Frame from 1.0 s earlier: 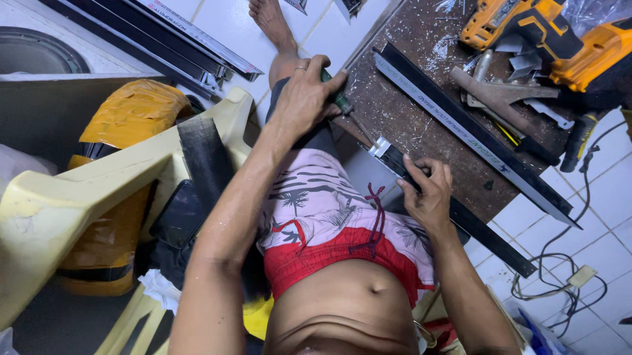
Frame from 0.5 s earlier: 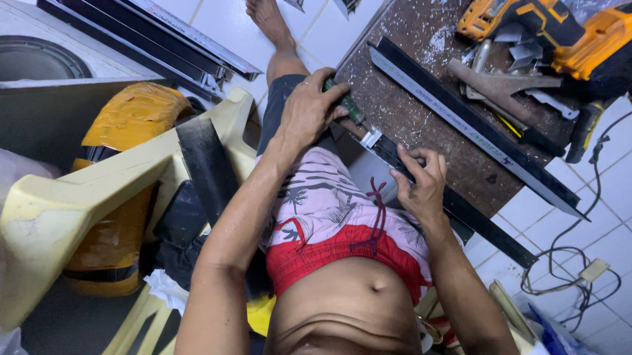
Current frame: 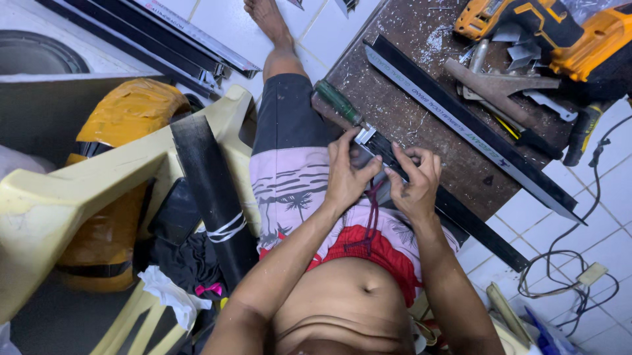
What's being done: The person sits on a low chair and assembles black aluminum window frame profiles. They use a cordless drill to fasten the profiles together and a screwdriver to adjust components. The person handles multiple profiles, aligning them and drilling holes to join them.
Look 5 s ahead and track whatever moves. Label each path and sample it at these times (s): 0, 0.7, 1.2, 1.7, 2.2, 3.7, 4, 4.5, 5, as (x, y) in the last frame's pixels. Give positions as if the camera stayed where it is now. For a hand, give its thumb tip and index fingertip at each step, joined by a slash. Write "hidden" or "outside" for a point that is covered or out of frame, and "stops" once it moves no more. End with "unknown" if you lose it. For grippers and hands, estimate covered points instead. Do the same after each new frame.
green-handled screwdriver: (343, 106) (343, 106) (333, 94) (334, 98) (331, 102) stops
black aluminum profile with silver end bracket: (444, 201) (458, 210) (396, 159) (396, 159) (398, 162) (425, 189) (426, 192) (428, 195) (399, 163)
orange cordless drill: (533, 22) (533, 22) (533, 22) (533, 22) (533, 22) (568, 74) (440, 196) (395, 185) (389, 184)
left hand: (380, 160)/(359, 128) (380, 156)/(365, 134) (380, 151)/(365, 136) (379, 150)/(364, 127) (375, 145)/(363, 126) (380, 143)/(361, 125) (384, 145)/(365, 126) (387, 144)/(368, 126) (391, 145)/(371, 127)
right hand: (387, 168)/(393, 143) (389, 153)/(394, 127) (332, 103)/(326, 77) (332, 108)/(331, 79) (328, 110)/(328, 80) (545, 163)/(593, 119) (469, 227)/(489, 196) (443, 208)/(460, 182) (439, 207)/(454, 186)

